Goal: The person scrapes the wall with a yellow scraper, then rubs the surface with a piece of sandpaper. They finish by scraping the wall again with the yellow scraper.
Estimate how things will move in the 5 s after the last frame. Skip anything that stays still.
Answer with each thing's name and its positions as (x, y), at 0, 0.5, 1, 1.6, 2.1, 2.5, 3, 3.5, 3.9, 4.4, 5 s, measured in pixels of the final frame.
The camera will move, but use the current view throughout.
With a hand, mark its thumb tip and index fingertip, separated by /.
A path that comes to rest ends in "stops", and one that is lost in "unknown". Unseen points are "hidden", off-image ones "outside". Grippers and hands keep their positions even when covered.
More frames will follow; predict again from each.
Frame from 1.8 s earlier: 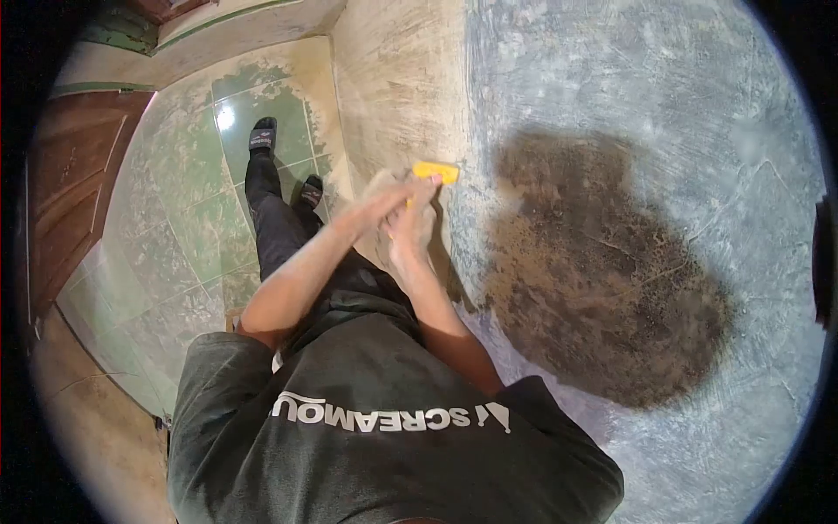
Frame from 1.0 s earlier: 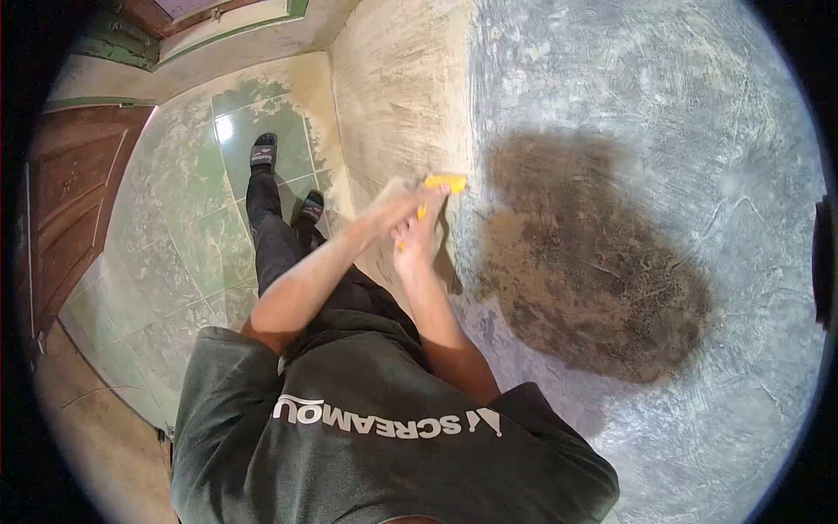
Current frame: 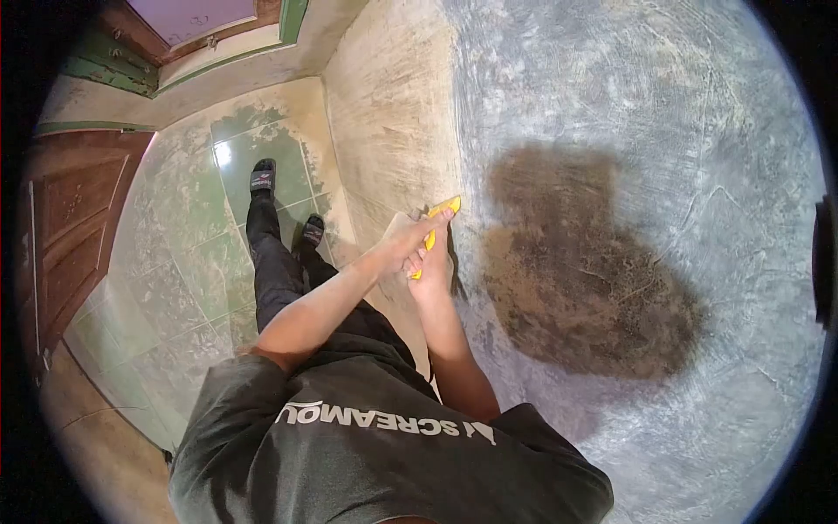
yellow scraper: (439, 217) (439, 195) (437, 196) (428, 116) (430, 120) (441, 138) (441, 165) (443, 259) (433, 288) (432, 214) (429, 183)
left hand: (448, 208)/(429, 229) (445, 185)/(429, 208) (439, 186)/(427, 197) (433, 110)/(420, 143) (434, 110)/(418, 139) (442, 129)/(429, 152) (452, 163)/(428, 188) (451, 258)/(436, 264) (436, 289)/(423, 296) (437, 222)/(423, 238) (430, 194)/(416, 208)
right hand: (448, 212)/(419, 216) (447, 179)/(421, 200) (449, 186)/(420, 200) (441, 113)/(415, 137) (441, 112)/(414, 128) (453, 131)/(423, 141) (457, 174)/(422, 177) (454, 264)/(424, 266) (443, 290)/(422, 286) (439, 225)/(417, 229) (437, 195)/(412, 194)

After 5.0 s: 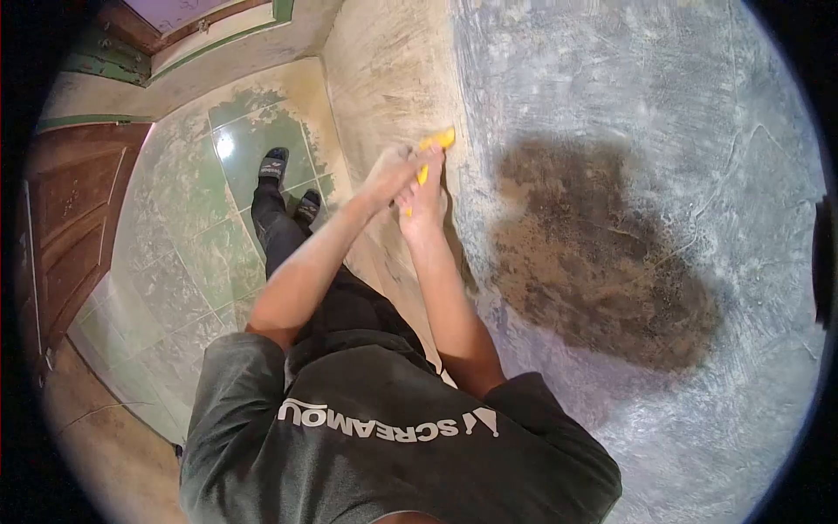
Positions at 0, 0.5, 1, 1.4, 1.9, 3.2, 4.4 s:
yellow scraper: (433, 147) (434, 113) (429, 84) (439, 170) (425, 194) (440, 180) (450, 172)
left hand: (435, 158)/(420, 175) (434, 123)/(419, 146) (431, 99)/(418, 121) (443, 166)/(429, 187) (424, 180)/(418, 206) (451, 179)/(436, 209) (460, 173)/(438, 196)
right hand: (441, 158)/(415, 160) (442, 126)/(417, 139) (437, 93)/(409, 103) (451, 175)/(416, 175) (436, 191)/(414, 199) (445, 187)/(424, 203) (458, 176)/(432, 192)

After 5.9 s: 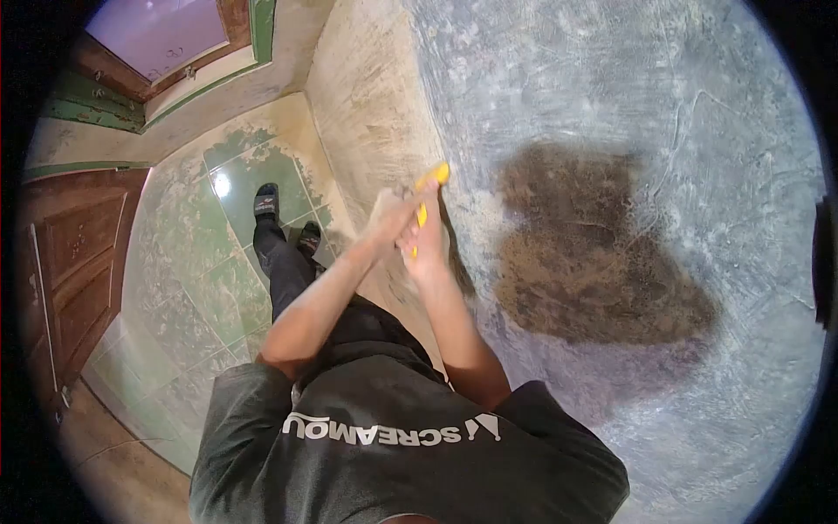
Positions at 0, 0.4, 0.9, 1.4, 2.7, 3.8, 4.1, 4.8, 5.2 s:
yellow scraper: (431, 185) (435, 208) (434, 181) (434, 203) (410, 138) (419, 170) (413, 162) (406, 126) (401, 121)
left hand: (434, 187)/(417, 215) (440, 202)/(427, 224) (440, 186)/(423, 211) (440, 197)/(420, 226) (418, 145)/(404, 164) (422, 161)/(405, 182) (416, 155)/(405, 173) (409, 120)/(394, 141) (406, 108)/(388, 125)
right hand: (436, 189)/(415, 208) (444, 202)/(416, 216) (446, 191)/(417, 205) (442, 198)/(416, 217) (422, 145)/(396, 165) (428, 163)/(402, 184) (421, 158)/(395, 179) (418, 118)/(391, 141) (411, 113)/(378, 127)

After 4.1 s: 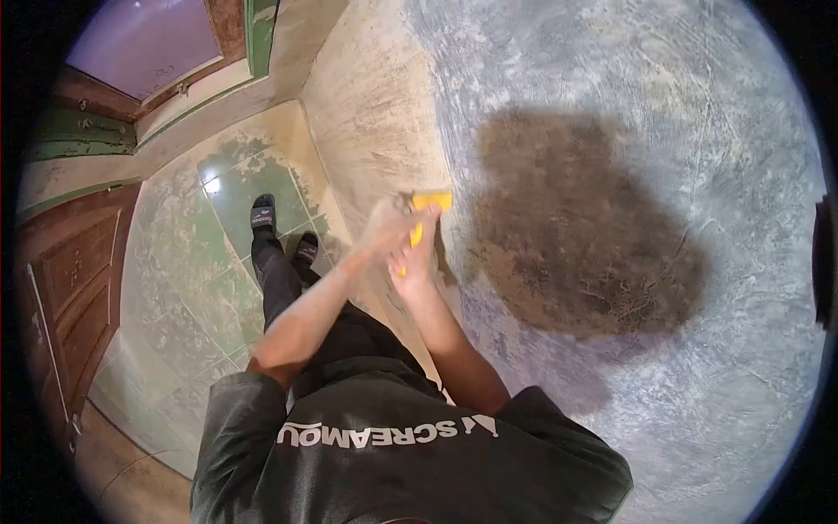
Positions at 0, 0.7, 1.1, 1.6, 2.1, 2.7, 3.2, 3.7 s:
yellow scraper: (427, 208) (420, 172) (416, 168) (414, 150) (412, 131) (395, 109) (398, 102) (390, 69)
left hand: (430, 203)/(417, 217) (424, 168)/(406, 183) (423, 158)/(402, 169) (421, 139)/(400, 164) (415, 127)/(397, 149) (406, 111)/(377, 146) (399, 85)/(378, 111) (395, 75)/(376, 96)
right hand: (435, 205)/(410, 225) (434, 167)/(407, 190) (426, 161)/(393, 175) (427, 141)/(397, 169) (424, 121)/(394, 144) (411, 100)/(369, 116) (410, 88)/(373, 111) (403, 65)/(374, 92)

